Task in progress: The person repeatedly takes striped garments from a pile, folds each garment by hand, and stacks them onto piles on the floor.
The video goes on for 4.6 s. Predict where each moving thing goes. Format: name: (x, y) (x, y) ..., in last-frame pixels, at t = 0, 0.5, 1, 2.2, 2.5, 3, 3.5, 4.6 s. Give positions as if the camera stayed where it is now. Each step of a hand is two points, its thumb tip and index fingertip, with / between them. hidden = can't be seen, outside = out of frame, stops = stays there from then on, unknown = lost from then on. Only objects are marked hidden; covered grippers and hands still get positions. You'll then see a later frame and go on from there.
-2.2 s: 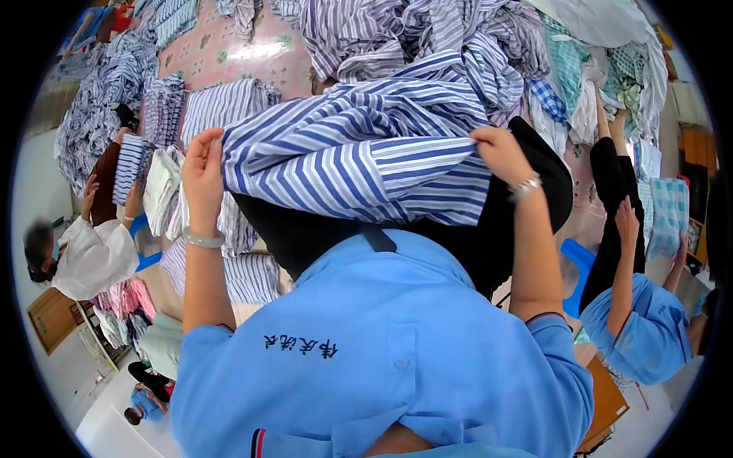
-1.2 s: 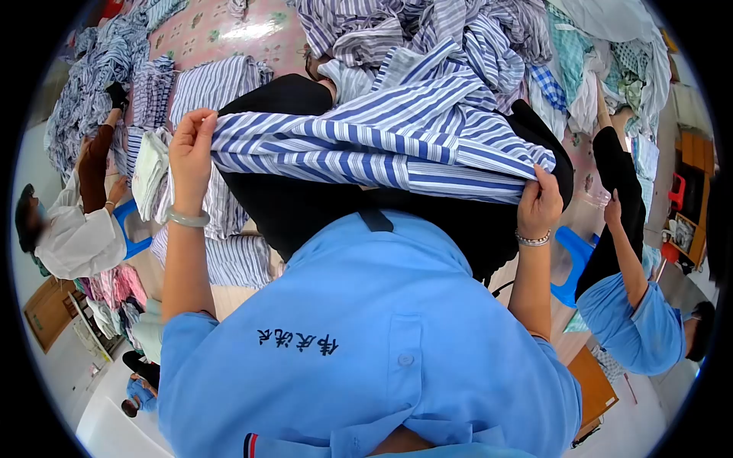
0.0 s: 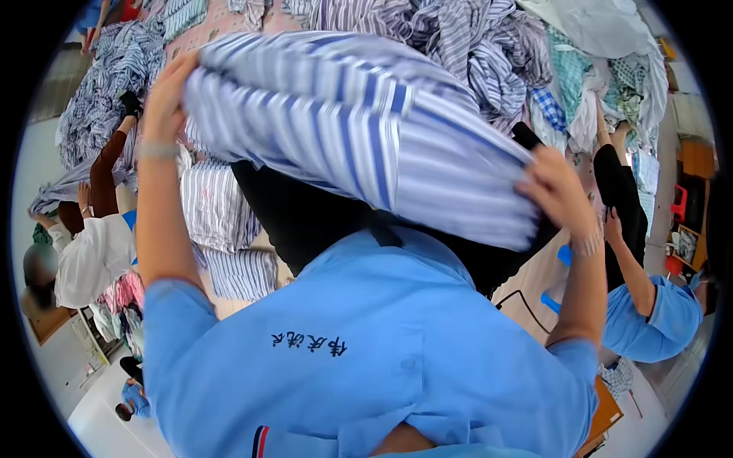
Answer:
blue and white striped shirt: (355, 126) (395, 75) (445, 117) (580, 61) hidden (462, 201) (429, 134) (414, 142)
left hand: (189, 55)/(201, 49) (217, 82)/(222, 85) (364, 121)/(371, 103) unknown
right hand: (525, 186)/(531, 181) (576, 167)/(580, 166) (547, 196)/(548, 192) unknown

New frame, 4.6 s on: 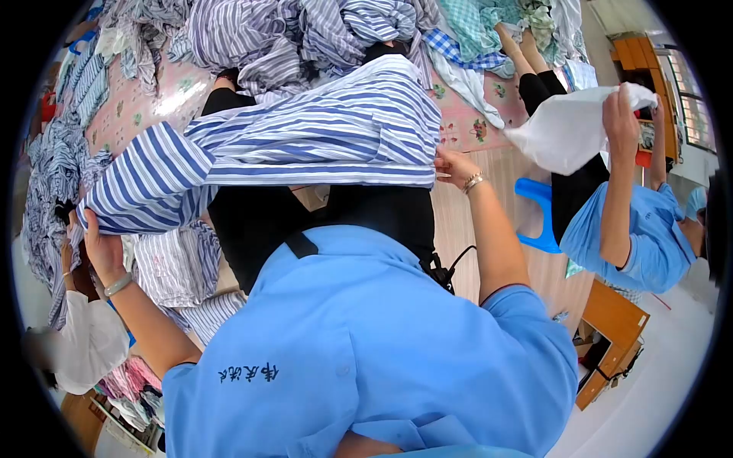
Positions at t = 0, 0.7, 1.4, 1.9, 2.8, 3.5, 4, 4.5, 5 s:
blue and white striped shirt: (292, 143) (290, 136) (308, 121) (334, 112) (353, 124) (158, 28) (273, 144) (260, 197) (280, 158)
left hand: (86, 211)/(95, 192) (86, 199)/(90, 181) (83, 201)/(94, 185) (57, 222)/(70, 199) (52, 212)/(66, 191) unknown
right hand: (438, 150)/(436, 158) (423, 73)/(427, 72) (466, 71)/(460, 69) (510, 72)/(505, 79) (486, 154)/(482, 151) (566, 31)/(560, 29) (505, 162)/(500, 158) (444, 130)/(440, 121) (221, 241)/(204, 218)

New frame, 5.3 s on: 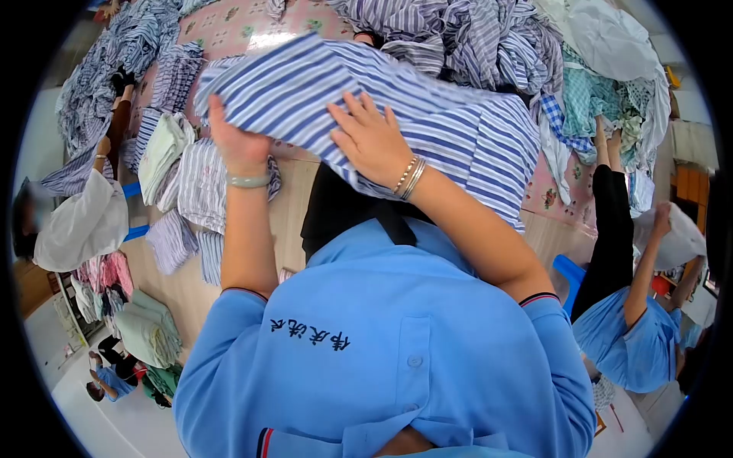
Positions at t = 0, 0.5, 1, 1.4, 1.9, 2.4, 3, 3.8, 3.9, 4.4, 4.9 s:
blue and white striped shirt: (407, 120) (413, 132) (443, 133) (415, 139) (450, 146) (510, 162) (512, 155) (436, 155) (434, 152) (443, 161) (247, 77)
left hand: (219, 95)/(248, 71) (248, 84)/(286, 66) (363, 105)/(355, 100) (364, 127)/(357, 117) (388, 110)/(396, 107) (511, 153)/(522, 145) (522, 86)/(513, 79) (423, 67)/(400, 75) (422, 62)/(404, 66) (476, 118)/(448, 98) (197, 67)/(214, 63)
right hand: (340, 137)/(338, 109) (349, 172)/(348, 138) (412, 141)/(403, 121) (398, 52)/(405, 42) (414, 130)/(425, 104) (555, 202)/(548, 193) (544, 193)/(544, 180) (531, 120)/(527, 126) (528, 121)/(526, 132) (562, 146)/(555, 137) (560, 132)/(547, 127)

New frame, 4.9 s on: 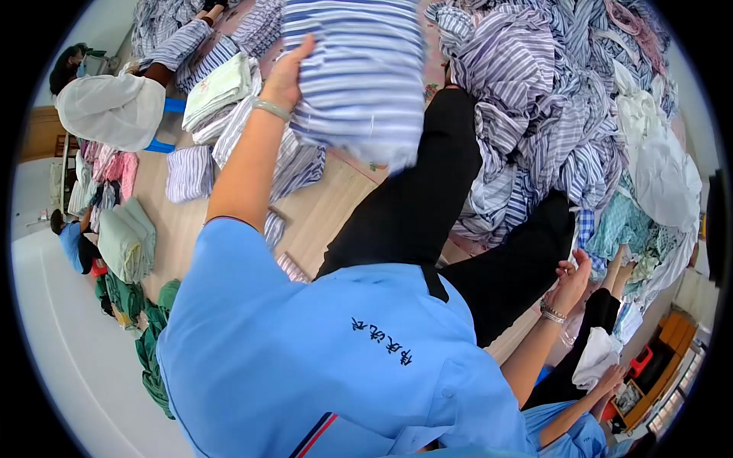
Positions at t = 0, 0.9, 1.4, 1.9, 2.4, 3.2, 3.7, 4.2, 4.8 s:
blue and white striped shirt: (355, 74) (331, 66) stops
blue and white striped shirt: (498, 200) (477, 175) (532, 227) (455, 278) (554, 307) (573, 263) (583, 259) (549, 225) (551, 257)
left hand: (312, 37)/(328, 42) (333, 82)/(325, 70) (497, 253)/(535, 217) (432, 330)/(440, 327) (462, 377)/(464, 363) (463, 168)/(493, 177) (542, 242)/(553, 209) (528, 199)/(538, 224) (503, 297)/(512, 296)
right hand: (588, 260)/(579, 250) (469, 190)/(481, 187) (562, 235)/(553, 239) (521, 224)/(491, 228) (643, 210)/(634, 203) (630, 235)/(628, 252) (557, 216)/(557, 206) (515, 204)/(507, 188) (534, 193)/(522, 173)

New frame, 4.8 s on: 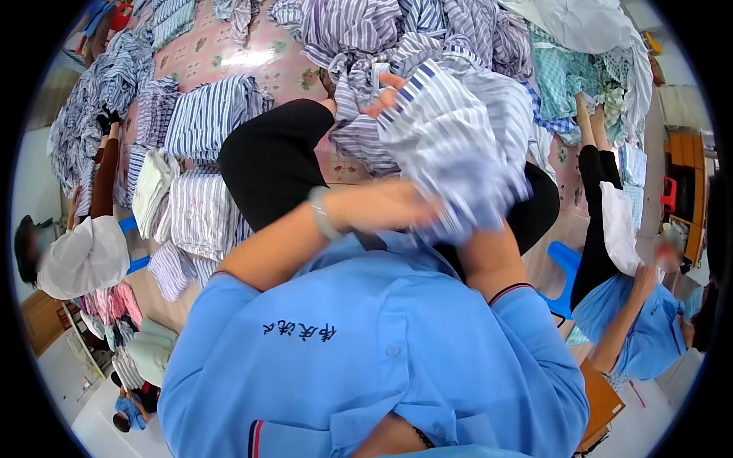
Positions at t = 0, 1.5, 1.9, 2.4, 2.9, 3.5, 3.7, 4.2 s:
blue and white striped shirt: (458, 143) (423, 108) (487, 174) (465, 156) (460, 160) (396, 107) (394, 110) (391, 112)
left hand: (419, 214)/(436, 206) (366, 45)/(370, 48) (466, 286)/(488, 284) (463, 197)/(442, 195) (374, 206)/(372, 197) (261, 62)/(290, 54) (257, 68)/(284, 58) (260, 75)/(274, 58)
right hand: (411, 97)/(394, 89) (444, 152)/(442, 145) (420, 110)/(421, 94) (413, 113)/(411, 96) (426, 169)/(414, 150) (569, 118)/(572, 94) (585, 124)/(591, 101) (591, 137)/(594, 127)

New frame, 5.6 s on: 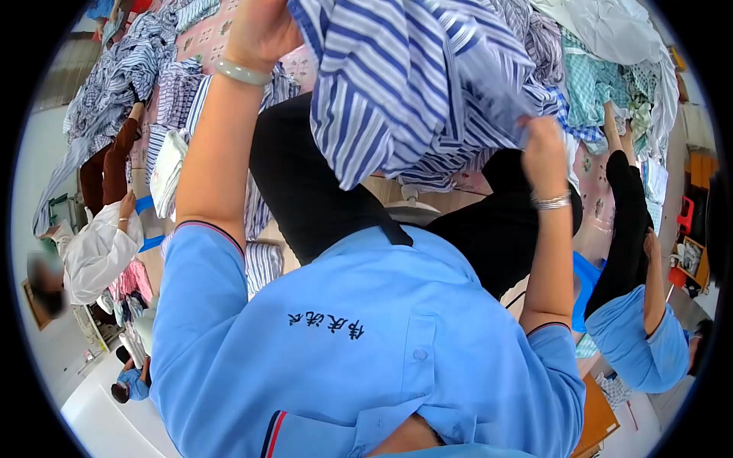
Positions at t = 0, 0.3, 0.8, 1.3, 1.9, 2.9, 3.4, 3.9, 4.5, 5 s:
blue and white striped shirt: (412, 86) (478, 99) (443, 105) (424, 110) (424, 104) (425, 116) (391, 107) (497, 24) (464, 128) (478, 127)
left hand: outside outside outside (283, 13)/(300, 16) outside (297, 54)/(284, 63) (228, 1)/outside outside (333, 114)/(341, 95) (404, 137)/(411, 125)
right hand: (534, 129)/(527, 125) (478, 168)/(492, 159) (556, 167)/(558, 163) (553, 172)/(559, 171) (422, 176)/(443, 146) (504, 194)/(506, 187) (483, 235)/(484, 232) (672, 89)/(669, 82) (562, 203)/(566, 198) (567, 207)/(571, 205)

